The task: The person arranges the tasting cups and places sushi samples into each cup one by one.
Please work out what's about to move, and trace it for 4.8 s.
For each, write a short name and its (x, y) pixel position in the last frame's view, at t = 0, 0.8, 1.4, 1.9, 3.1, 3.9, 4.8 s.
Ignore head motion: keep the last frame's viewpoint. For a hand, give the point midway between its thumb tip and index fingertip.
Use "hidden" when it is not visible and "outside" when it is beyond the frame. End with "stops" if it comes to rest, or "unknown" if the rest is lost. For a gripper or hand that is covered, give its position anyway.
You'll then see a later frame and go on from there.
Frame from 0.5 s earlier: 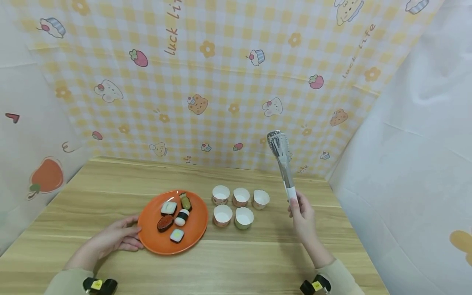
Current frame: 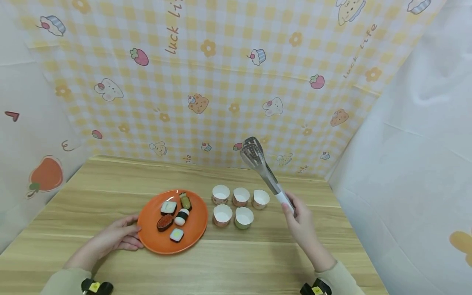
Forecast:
metal tongs with white handles: (268, 175) (239, 189) (227, 202) (220, 214) (217, 224) stops
right hand: (282, 200) (264, 207) (250, 216) (243, 226) (236, 234) (234, 236) (233, 238)

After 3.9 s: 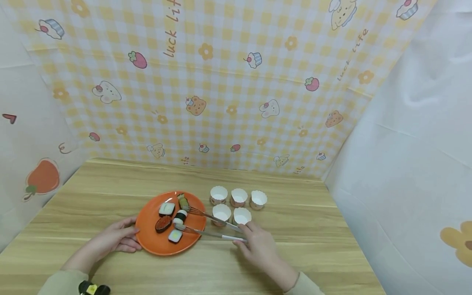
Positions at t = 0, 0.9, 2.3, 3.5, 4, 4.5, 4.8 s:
metal tongs with white handles: (215, 226) (214, 227) (218, 221) (230, 211) (237, 208) (243, 206) (243, 205)
white sushi with black seaweed band: (180, 218) (180, 217) (183, 209) (197, 194) (205, 190) (213, 187) (215, 188)
right hand: (233, 236) (232, 238) (236, 234) (248, 225) (254, 223) (260, 222) (261, 222)

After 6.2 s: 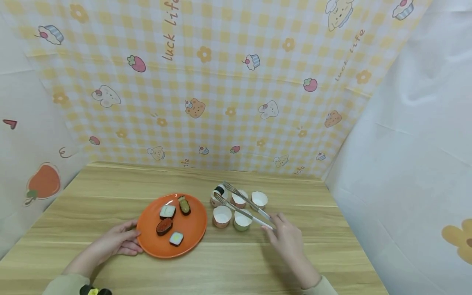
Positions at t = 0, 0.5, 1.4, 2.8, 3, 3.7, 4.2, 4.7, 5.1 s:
metal tongs with white handles: (245, 206) (245, 208) (244, 207) (239, 209) (237, 210) (231, 214) (226, 217) (219, 222) (218, 223)
right hand: (263, 223) (263, 224) (262, 224) (257, 225) (254, 226) (248, 232) (243, 235) (236, 239) (235, 240)

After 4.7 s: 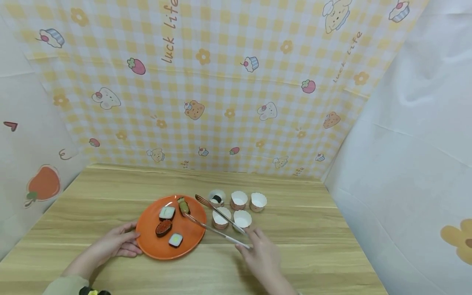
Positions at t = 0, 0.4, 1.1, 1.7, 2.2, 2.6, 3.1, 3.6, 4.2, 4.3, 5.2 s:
metal tongs with white handles: (218, 223) (217, 225) (213, 226) (210, 225) (207, 223) (206, 222) (206, 222) (207, 222) (208, 223) (208, 223) (212, 222)
right hand: (236, 240) (234, 241) (230, 243) (227, 241) (224, 238) (223, 237) (222, 237) (222, 238) (224, 238) (224, 238) (228, 238)

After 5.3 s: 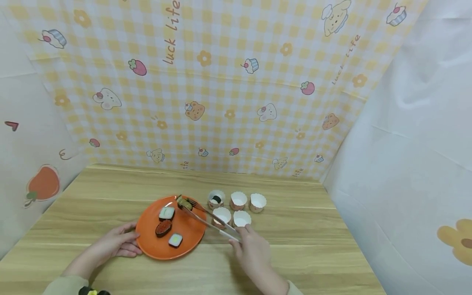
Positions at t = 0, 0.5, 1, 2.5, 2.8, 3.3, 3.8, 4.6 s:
metal tongs with white handles: (213, 221) (221, 219) (228, 218) (252, 215) (257, 216) (260, 215) stops
sushi with yellow-green topping: (185, 203) (194, 201) (202, 198) (229, 191) (233, 192) (237, 192) stops
right hand: (229, 238) (237, 238) (244, 238) (268, 238) (271, 238) (275, 239) stops

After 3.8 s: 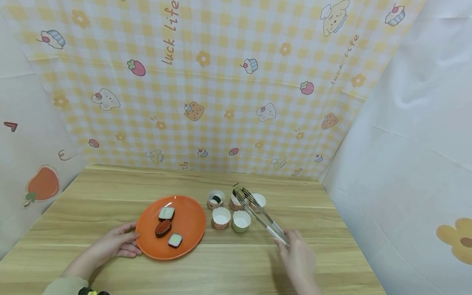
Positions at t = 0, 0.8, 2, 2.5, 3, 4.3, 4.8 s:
metal tongs with white handles: (262, 216) (262, 217) (262, 217) (261, 216) (259, 214) (236, 217) (229, 219)
right hand: (277, 239) (276, 239) (276, 237) (274, 236) (272, 234) (251, 235) (245, 235)

